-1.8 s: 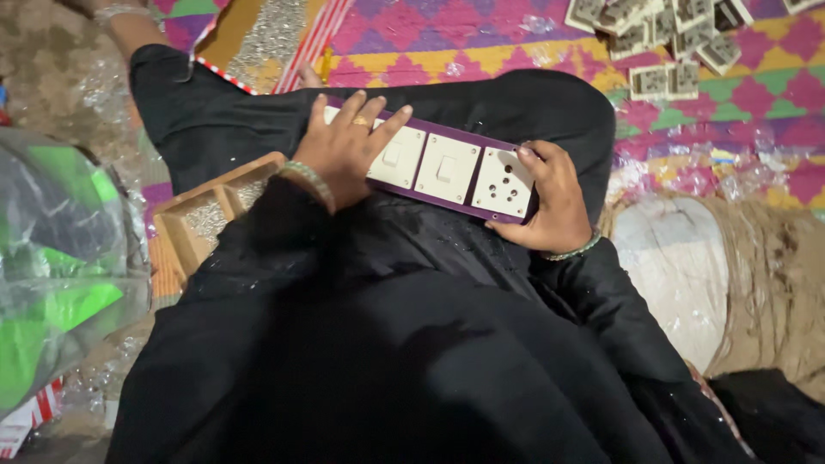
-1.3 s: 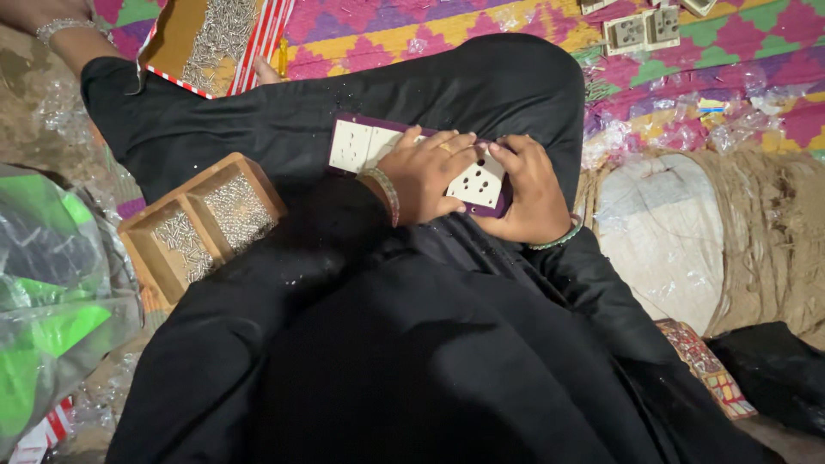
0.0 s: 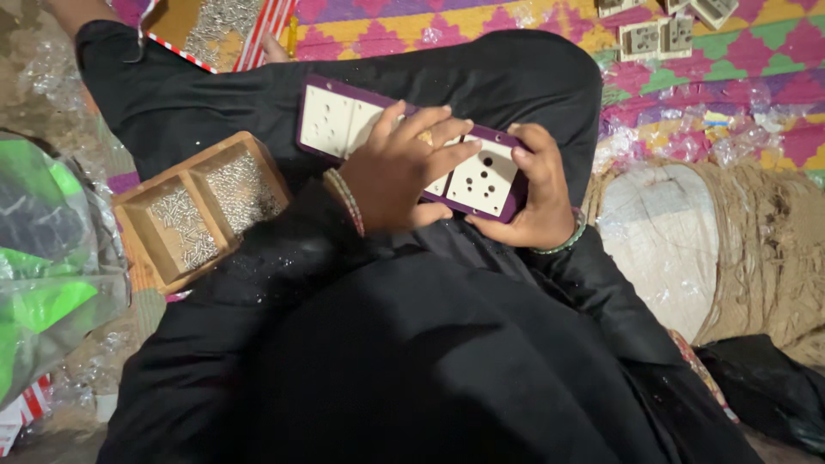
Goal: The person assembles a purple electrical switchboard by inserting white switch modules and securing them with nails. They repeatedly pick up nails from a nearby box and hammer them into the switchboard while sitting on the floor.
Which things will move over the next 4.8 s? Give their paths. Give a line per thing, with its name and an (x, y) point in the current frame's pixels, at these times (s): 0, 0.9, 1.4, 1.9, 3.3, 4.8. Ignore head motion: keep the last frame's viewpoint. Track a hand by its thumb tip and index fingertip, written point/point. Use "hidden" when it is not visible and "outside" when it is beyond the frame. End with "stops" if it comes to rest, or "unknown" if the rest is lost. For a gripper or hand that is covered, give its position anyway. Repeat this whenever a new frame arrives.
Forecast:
purple switchboard with white switches and sockets: (412, 150) (402, 161) (401, 159) (400, 168) (404, 158) (424, 198)
wooden two-compartment tray of screws: (202, 210) (230, 199) (227, 200) (200, 233) stops
left hand: (443, 217)/(476, 143) (203, 204)/(198, 194) (161, 221)/(151, 208) (198, 65)/(185, 49) (228, 40)/(220, 44) (460, 182)/(453, 180)
right hand: (471, 215)/(516, 149) (461, 204)/(472, 140) (457, 201)/(469, 138) (458, 212)/(467, 148) (458, 200)/(465, 156) (473, 248)/(492, 209)

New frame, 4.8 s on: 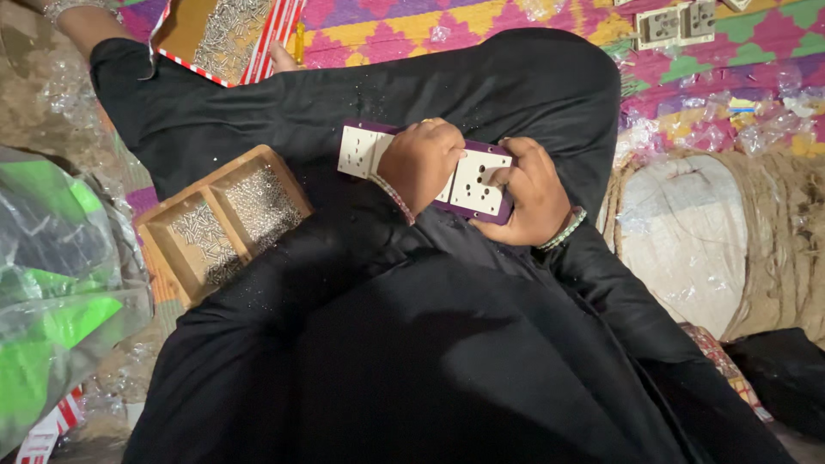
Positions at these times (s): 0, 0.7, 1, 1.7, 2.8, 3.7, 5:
purple switchboard with white switches and sockets: (427, 170) (424, 171) (421, 172) (411, 113) (382, 102) stops
small silver nail: hidden (443, 155) (440, 148) (422, 80) hidden hidden hidden
left hand: (462, 153)/(456, 151) (456, 158)/(464, 148) (456, 157)/(458, 152) (444, 95)/(452, 72) (410, 80)/(416, 70) (416, 85)/(421, 74) (413, 83)/(424, 74)
right hand: (477, 219)/(494, 177) (475, 217)/(491, 179) (473, 218)/(489, 177) (468, 171)/(487, 123) (435, 137)/(436, 88) stops

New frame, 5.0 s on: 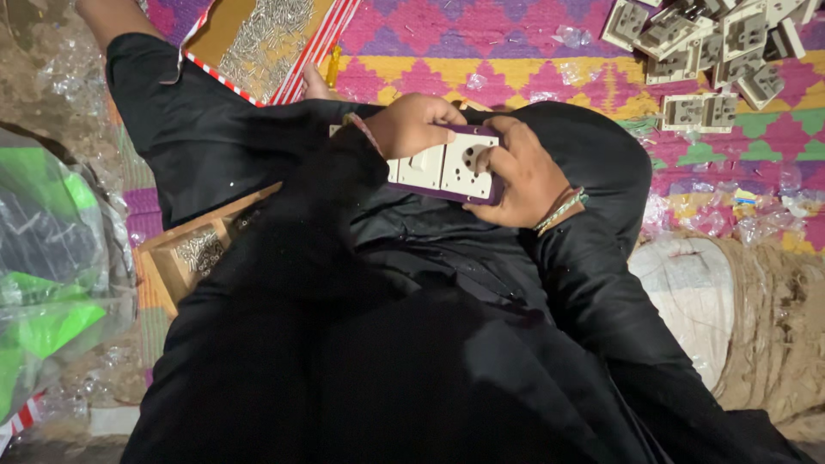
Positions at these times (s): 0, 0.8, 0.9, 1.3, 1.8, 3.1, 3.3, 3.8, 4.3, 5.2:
left hand: (451, 141)/(461, 132) (451, 148)/(461, 139) (453, 149)/(460, 140) (454, 151)/(457, 142) (452, 144)/(460, 138) (252, 44)/(247, 39) (256, 60)/(252, 55) (382, 91)/(389, 85) (482, 149)/(491, 132) (446, 143)/(464, 133)
right hand: (471, 207)/(483, 164) (471, 211)/(475, 164) (471, 210)/(475, 164) (472, 212)/(478, 167) (471, 210)/(477, 163) (472, 209)/(477, 153) (473, 207)/(477, 144) (471, 214)/(485, 123) (474, 217)/(494, 126) (469, 222)/(479, 134)

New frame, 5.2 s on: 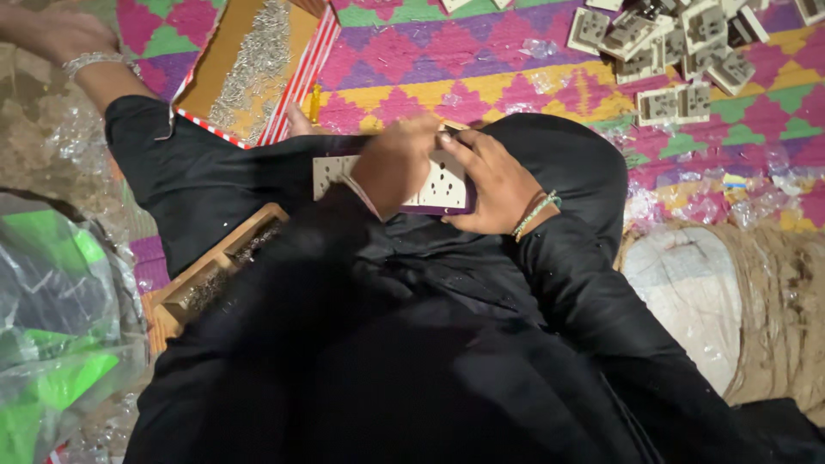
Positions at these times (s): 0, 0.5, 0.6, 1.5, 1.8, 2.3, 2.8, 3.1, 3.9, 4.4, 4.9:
purple switchboard with white switches and sockets: (394, 182) (392, 165) (390, 163) (391, 168) (393, 171) (394, 172) (398, 175) (400, 179) (406, 188) stops
small silver nail: hidden hidden hidden hidden hidden hidden (308, 216) (304, 232) (329, 232) (382, 213) (430, 196)
left hand: (422, 150)/(438, 139) (109, 44)/(108, 45) (118, 50)/(118, 50) (112, 33)/(109, 35) (159, 52)/(156, 52) (309, 200)/(310, 200) (305, 220)/(307, 215) (300, 236)/(303, 231) (330, 236)/(325, 232) (416, 301)/(410, 298) (425, 196)/(426, 193)
right hand: (451, 221)/(446, 137) (449, 210)/(444, 125) (447, 208)/(443, 123) (449, 212)/(444, 126) (452, 213)/(445, 128) (454, 211)/(448, 127) (458, 214)/(452, 133) (461, 217)/(455, 136) (465, 222)/(459, 145) (464, 219)/(462, 143) (463, 219)/(456, 149)

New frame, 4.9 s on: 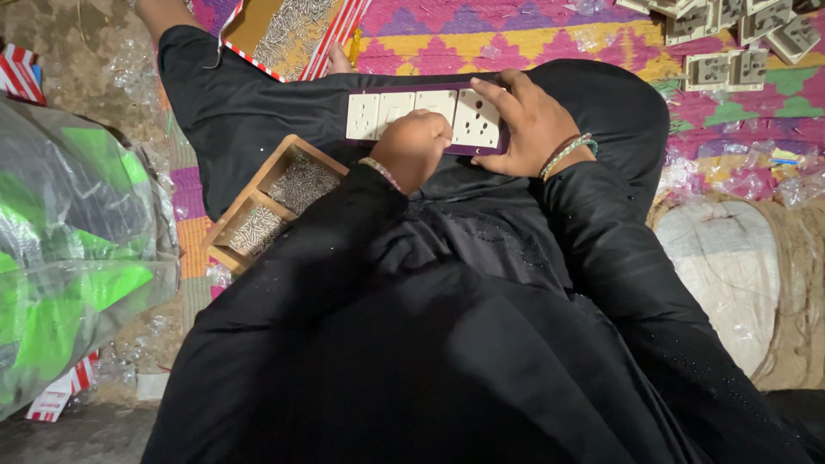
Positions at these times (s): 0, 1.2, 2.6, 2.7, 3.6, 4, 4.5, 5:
wooden two-compartment tray of screws: (277, 206) (277, 206) (277, 206) (277, 206) (277, 206) (277, 206) (277, 206) (306, 190)
left hand: (442, 138)/(445, 137) (452, 134)/(453, 122) (449, 156)/(455, 147) (449, 158)/(457, 148) (445, 174)/(459, 144) (443, 174)/(457, 146) (442, 175)/(456, 148) (357, 159)/(361, 153)
right hand: (479, 162)/(476, 80) (479, 161)/(477, 80) (481, 161)/(479, 87) (481, 163)/(476, 90) (485, 162)/(482, 93) (481, 165)/(479, 97) (482, 162)/(480, 96) (476, 160)/(475, 89)

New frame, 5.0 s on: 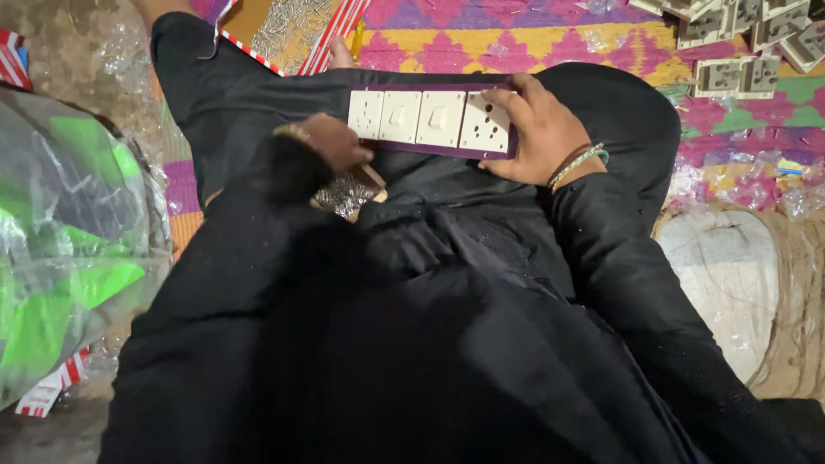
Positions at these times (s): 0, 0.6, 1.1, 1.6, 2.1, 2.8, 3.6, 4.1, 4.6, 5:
purple switchboard with white switches and sockets: (432, 120) (421, 124) (426, 119) (428, 100) (451, 98) (417, 104) (398, 129) (403, 114) (410, 114) (419, 115)
wooden two-compartment tray of screws: (309, 193) (290, 182) (257, 75) (364, 58) (433, 47) (426, 38) stops
left hand: (360, 157)/(365, 150) (287, 157)/(305, 138) (225, 39)/(244, 23) unknown
right hand: (487, 165)/(489, 91) (480, 168)/(481, 98) (481, 167)/(480, 100) (477, 153)/(472, 89) (480, 147)/(477, 86) (472, 154)/(472, 85) (454, 174)/(456, 103) (459, 163)/(463, 88) (464, 162)/(467, 88) (469, 161)/(472, 89)

